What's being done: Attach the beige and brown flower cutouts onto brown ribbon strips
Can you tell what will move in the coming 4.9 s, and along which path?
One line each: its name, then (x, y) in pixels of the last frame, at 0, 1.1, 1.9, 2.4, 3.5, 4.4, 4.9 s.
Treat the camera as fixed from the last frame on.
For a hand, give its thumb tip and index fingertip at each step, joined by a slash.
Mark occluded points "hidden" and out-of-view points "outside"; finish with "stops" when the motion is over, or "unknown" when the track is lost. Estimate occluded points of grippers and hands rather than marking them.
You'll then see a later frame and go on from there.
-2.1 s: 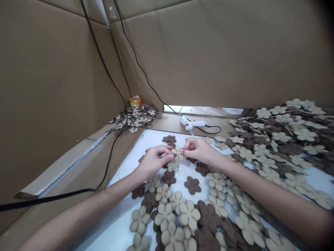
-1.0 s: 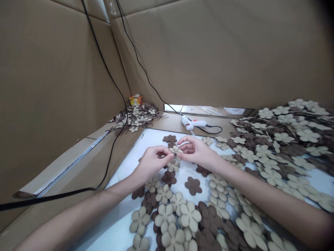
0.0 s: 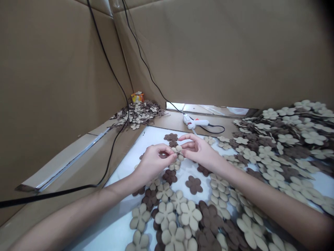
left hand: (177, 155)/(175, 160) (178, 155)/(175, 160) (175, 150)/(173, 155) (178, 153)/(174, 153) (176, 153)/(171, 155) (176, 150)/(172, 152) (175, 148)/(171, 151)

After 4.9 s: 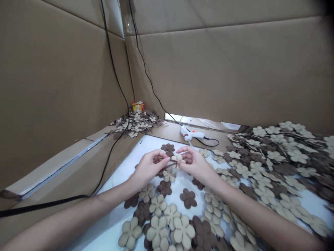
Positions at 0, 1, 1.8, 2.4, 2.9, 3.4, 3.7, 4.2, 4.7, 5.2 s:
left hand: (172, 159)/(168, 162) (171, 156)/(166, 166) (173, 162)/(170, 169) (174, 163)/(172, 169) (173, 163)/(169, 168) (174, 164)/(170, 169) (175, 164)/(170, 170) stops

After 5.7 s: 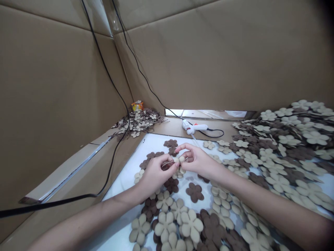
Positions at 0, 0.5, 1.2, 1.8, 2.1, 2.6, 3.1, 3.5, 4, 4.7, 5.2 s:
left hand: (176, 164)/(174, 168) (175, 165)/(174, 169) (176, 162)/(174, 167) (178, 164)/(175, 165) (179, 164)/(177, 162) (180, 165)/(177, 164) (180, 167)/(175, 169) stops
right hand: (182, 167)/(176, 154) (182, 167)/(176, 154) (181, 161)/(176, 152) (181, 160)/(176, 153) (182, 161)/(176, 154) (183, 162)/(176, 155) (183, 163)/(176, 156) (183, 162)/(176, 157) (183, 162)/(177, 156) (181, 163)/(177, 157) (181, 165)/(176, 156)

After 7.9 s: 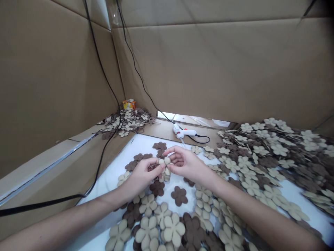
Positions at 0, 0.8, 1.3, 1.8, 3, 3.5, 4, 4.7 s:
left hand: (166, 164)/(162, 175) (166, 165)/(162, 172) (167, 165)/(166, 173) (165, 166)/(163, 173) (162, 164)/(159, 170) (161, 163)/(159, 168) (161, 162)/(159, 169) (160, 163)/(156, 168)
right hand: (169, 168)/(164, 156) (168, 168)/(165, 154) (167, 168)/(165, 155) (168, 170)/(164, 158) (162, 163)/(160, 161) (162, 161)/(161, 165) (164, 162)/(161, 161) (168, 165)/(169, 163)

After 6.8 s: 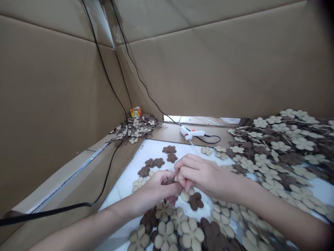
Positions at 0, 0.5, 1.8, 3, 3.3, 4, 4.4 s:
beige flower cutout with brown ribbon strip: (180, 178) (184, 179) (183, 184) (184, 184) (184, 184) stops
left hand: (185, 187)/(185, 192) (184, 178)/(184, 188) (183, 184)/(184, 190) (183, 184)/(182, 191) (183, 181)/(180, 193) (184, 179)/(180, 188) (185, 180)/(181, 190)
right hand: (187, 178)/(186, 188) (188, 172)/(190, 171) (192, 179)/(187, 187) (182, 189)/(177, 174) (186, 170)/(183, 166) (195, 146)/(192, 151) (193, 149)/(196, 150)

